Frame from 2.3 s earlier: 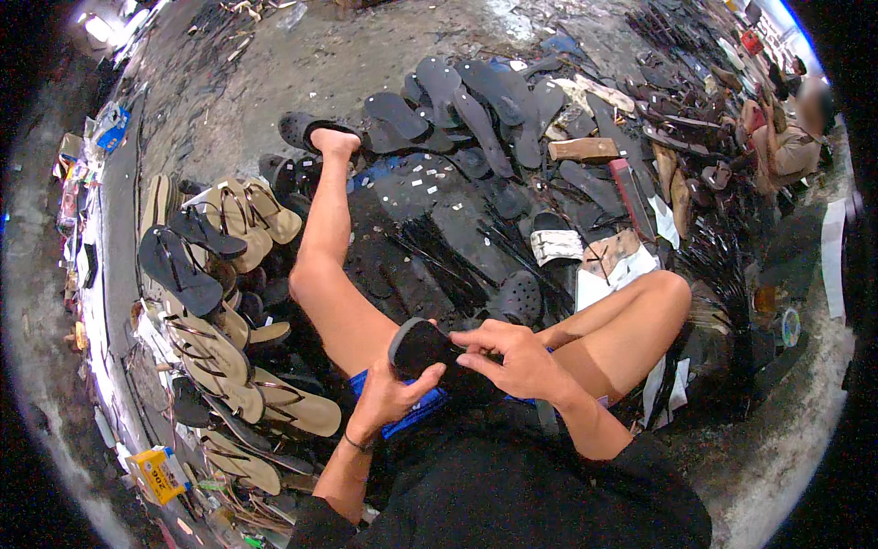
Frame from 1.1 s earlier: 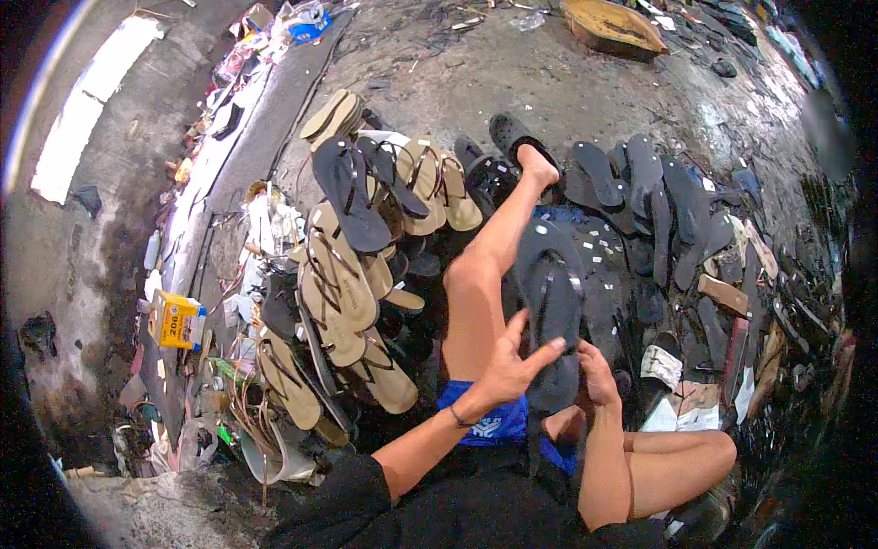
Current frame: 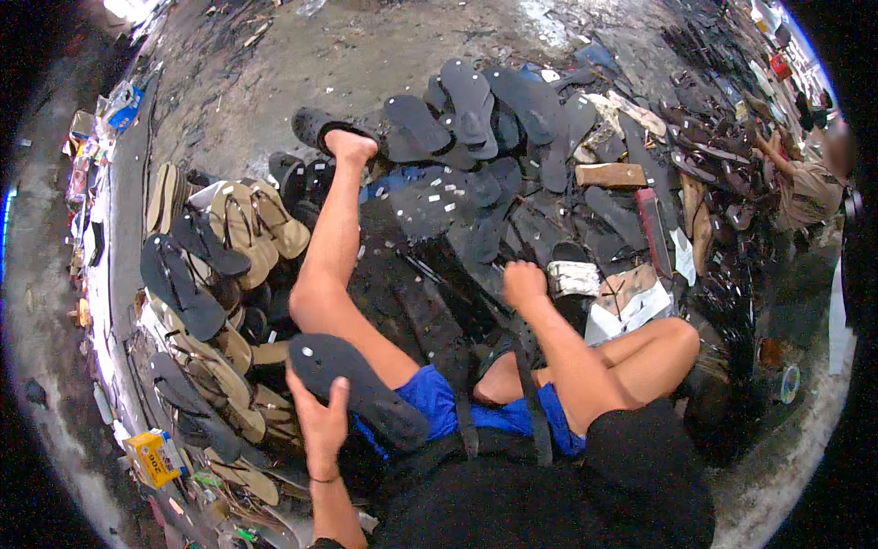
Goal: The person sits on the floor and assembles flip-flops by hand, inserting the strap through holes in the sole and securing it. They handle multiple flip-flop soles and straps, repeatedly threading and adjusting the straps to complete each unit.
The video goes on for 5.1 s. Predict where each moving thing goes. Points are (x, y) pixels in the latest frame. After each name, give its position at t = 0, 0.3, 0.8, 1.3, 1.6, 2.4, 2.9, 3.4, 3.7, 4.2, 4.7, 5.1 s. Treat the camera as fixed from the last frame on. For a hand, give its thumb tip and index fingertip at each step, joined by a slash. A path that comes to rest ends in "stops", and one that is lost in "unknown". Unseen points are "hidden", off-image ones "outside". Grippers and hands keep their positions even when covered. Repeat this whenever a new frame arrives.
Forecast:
black flip-flop sole: (357, 390) (365, 396) (380, 404) (380, 404) (380, 404) (382, 402) (399, 390) (412, 388) (410, 390) (425, 386) (430, 378) (440, 382)
thin black flip-flop strap: hidden hidden hidden (384, 312) (390, 332) (408, 348) (390, 389) hidden hidden hidden hidden hidden
left hand: (341, 372)/(289, 346) (348, 379)/(311, 358) (329, 293)/(322, 284) (358, 302)/(345, 279) (370, 315)/(356, 287) (357, 365)/(322, 344) (379, 394)/(354, 367) (405, 402)/(390, 388) (397, 394)/(388, 378) (418, 396)/(409, 374) (420, 391)/(420, 363) (430, 394)/(430, 366)
right hand: (496, 280)/(505, 277) (515, 288)/(522, 285) (453, 270)/(461, 265) (407, 330)/(400, 317) (417, 351)/(412, 337) (413, 351)/(405, 337) (390, 387)/(394, 374) (412, 389)/(425, 376) (411, 383)/(422, 376) (428, 389)/(436, 383) (442, 386)/(448, 381) (445, 383)/(452, 371)

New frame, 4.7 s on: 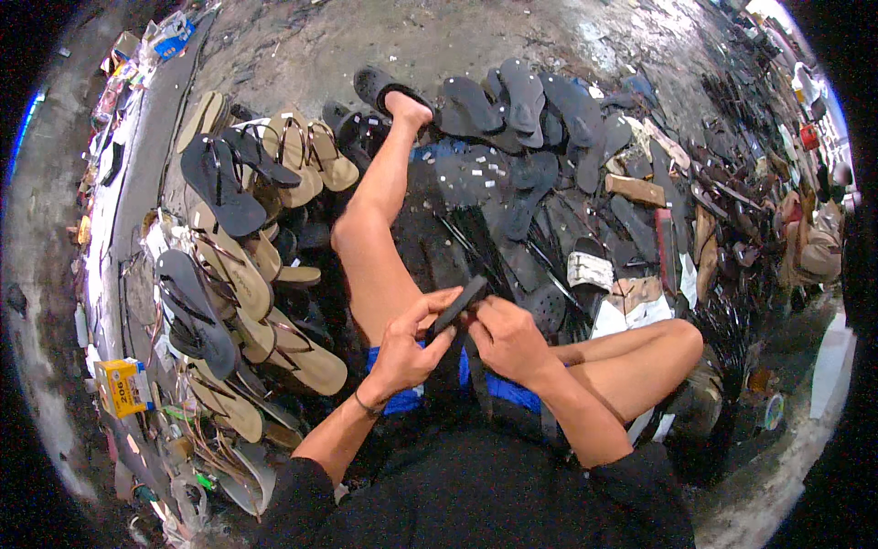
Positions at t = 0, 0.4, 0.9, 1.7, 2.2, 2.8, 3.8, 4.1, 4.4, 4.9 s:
black flip-flop sole: (453, 329) (461, 336) (458, 331) (516, 352) (476, 316) (423, 248) (453, 252) (434, 279) (460, 294) (421, 339)
thin black flip-flop strap: hidden hidden hidden (501, 331) (604, 271) (456, 218) (492, 233) (510, 265) (547, 264) (447, 329)
left hand: (449, 332)/(456, 303) (458, 336)/(466, 306) (456, 327)/(464, 296) (494, 369)/(491, 349) (447, 376)/(441, 343) (452, 307)/(435, 269) (466, 326)/(447, 285) (428, 349)/(417, 313) (428, 351)/(417, 317) (424, 339)/(416, 330)
right hand: (471, 331)/(476, 328) (475, 329)/(482, 319) (478, 321)/(480, 318) (523, 360)/(523, 344) (529, 289)/(536, 284) (481, 322)/(484, 317) (505, 289)/(514, 272) (545, 273)/(556, 247) (566, 259)/(571, 250) (468, 340)/(465, 317)

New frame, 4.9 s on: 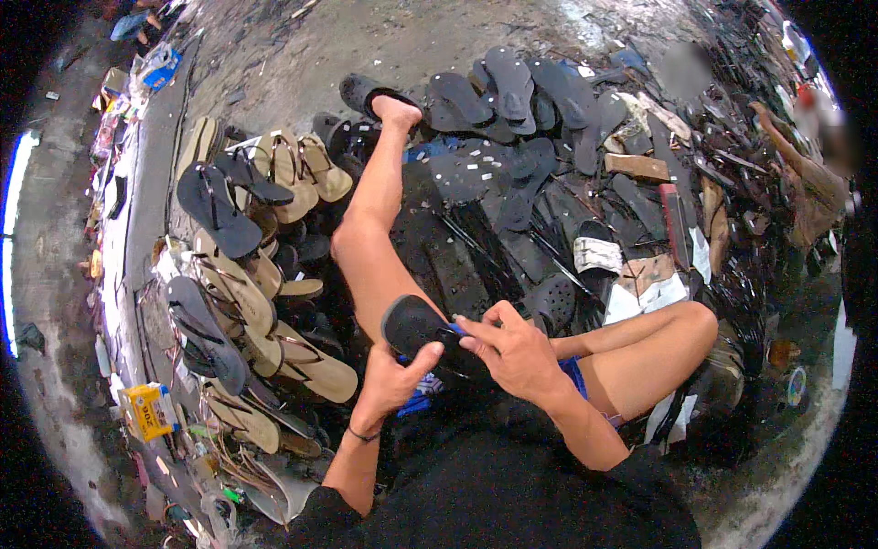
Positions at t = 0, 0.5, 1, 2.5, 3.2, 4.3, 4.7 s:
black flip-flop sole: (428, 340) (425, 343) (434, 331) (429, 243) (383, 224) (200, 259) (200, 259)
black flip-flop sole: (528, 184) (528, 184) (528, 184) (528, 184) hidden (395, 337) (395, 335)
thin black flip-flop strap: (450, 329) hidden hidden (420, 203) (376, 187) (190, 251) (190, 251)
left hand: (428, 340)/(420, 332) (439, 357)/(431, 341) (443, 348)/(437, 319) (448, 271)/(437, 249) (392, 259)/(342, 233) (379, 313)/(342, 290) (377, 309)/(338, 290)
right hand: (471, 338)/(466, 316) (465, 352)/(470, 343) (472, 343)/(477, 317) (479, 274)/(469, 261) (481, 210)/(481, 213) (549, 239)/(554, 232) (531, 218)/(538, 215)

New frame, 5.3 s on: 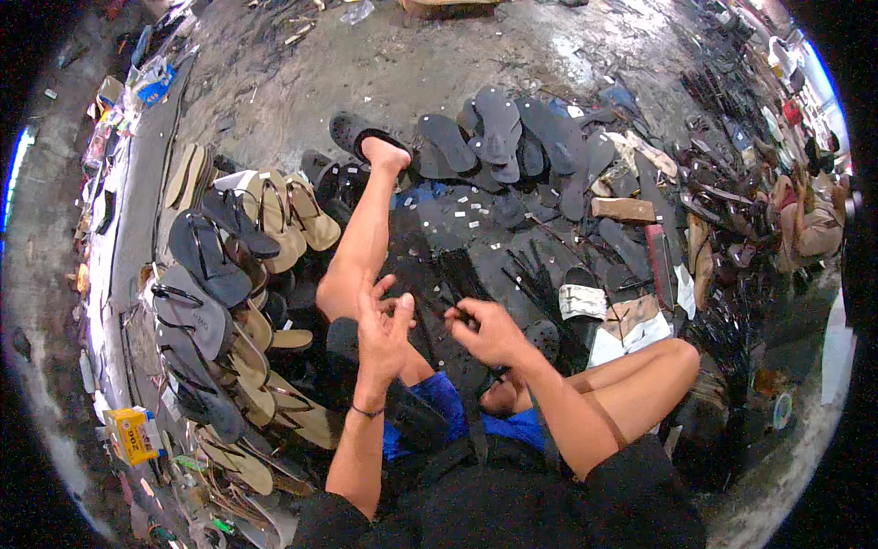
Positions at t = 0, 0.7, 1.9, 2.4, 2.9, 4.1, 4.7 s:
black flip-flop sole: (398, 395) (398, 395) (414, 383) (426, 382) (452, 371) (412, 307) (423, 306)
thin black flip-flop strap: (450, 307) (443, 318) (425, 380) hidden hidden (469, 268) (478, 272)
left hand: (406, 297)/(397, 280) (425, 309)/(419, 282) (413, 395)/(394, 375) (419, 391)/(415, 373) (445, 393)/(447, 370) (435, 370)/(408, 325) (442, 377)/(420, 330)
right hand: (453, 324)/(454, 316) (460, 335)/(456, 321) (424, 383)/(431, 372) (435, 385)/(440, 375) (470, 383)/(466, 375) (466, 373)/(468, 364) (463, 374)/(469, 363)

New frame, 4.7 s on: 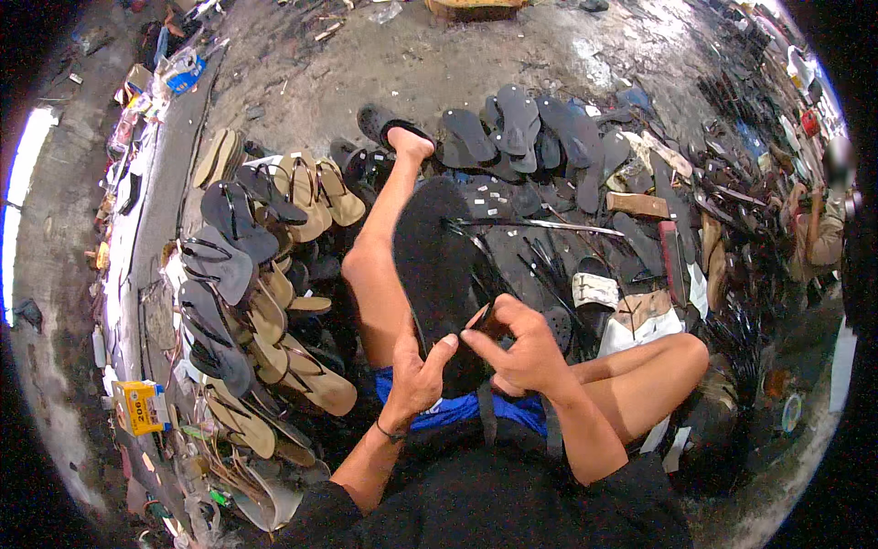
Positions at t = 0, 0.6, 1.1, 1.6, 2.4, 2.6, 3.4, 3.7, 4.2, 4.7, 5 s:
black flip-flop sole: (439, 274) (394, 323) (430, 362) (437, 353) (498, 344) (489, 309) (203, 332) stops
black flip-flop sole: (517, 119) (517, 119) (517, 119) (517, 119) (517, 119) (517, 119) (517, 119) (519, 111) (362, 254) (387, 334) (387, 334)
thin black flip-flop strap: (491, 240) (480, 334) (457, 358) (478, 346) (513, 324) (490, 271) (200, 322) stops
left hand: (453, 339)/(435, 294) (340, 334)/(319, 309) (436, 373)/(430, 349) (448, 376)/(437, 330) (489, 383)/(491, 345) (479, 339)/(480, 315) (199, 360)/(166, 344) (186, 377)/(145, 365) (366, 251)/(318, 232) (450, 231)/(441, 218) (457, 254)/(436, 243)
right hand: (473, 337)/(480, 328) (530, 290)/(530, 278) (460, 362)/(467, 355) (463, 368)/(469, 358) (544, 288)/(541, 277) (528, 275)/(534, 247) (480, 207)/(489, 194) (500, 153)/(515, 138) (461, 289)/(462, 259) (547, 270)/(551, 272) (541, 248)/(542, 246)

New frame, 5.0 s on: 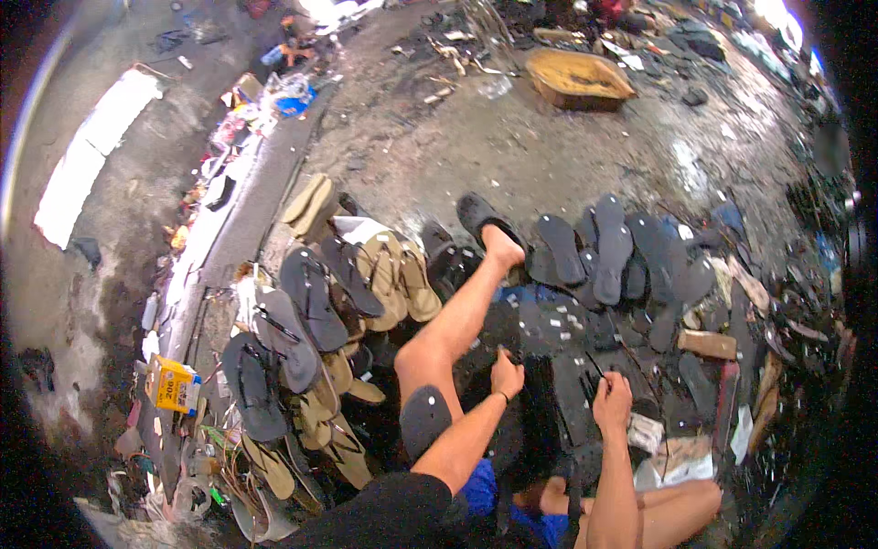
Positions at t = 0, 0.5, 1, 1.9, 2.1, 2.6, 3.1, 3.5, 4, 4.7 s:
black flip-flop sole: (429, 428) (429, 428) (429, 428) (429, 428) (435, 464) (435, 469) (449, 468) (467, 467) (486, 461) (454, 401)
thin black flip-flop strap: hidden (555, 359) (542, 385) (516, 403) (507, 421) (461, 463) hidden hidden hidden (501, 342)
left hand: (521, 364)/(504, 347) (546, 337)/(545, 318) (544, 357)/(539, 333) (505, 409)/(506, 382) (440, 417)/(404, 381) (441, 469)/(430, 449) (454, 473)/(451, 457) (468, 477)/(476, 456) (486, 475)/(487, 451) (464, 457)/(451, 408)
right hand: (601, 380)/(604, 377) (569, 377)/(572, 361) (548, 407)/(549, 391) (524, 418)/(527, 408) (502, 429)/(509, 415) (458, 467)/(468, 458) (464, 468)/(473, 463) (497, 471)/(497, 462) (506, 473)/(515, 466) (513, 465)/(519, 459)

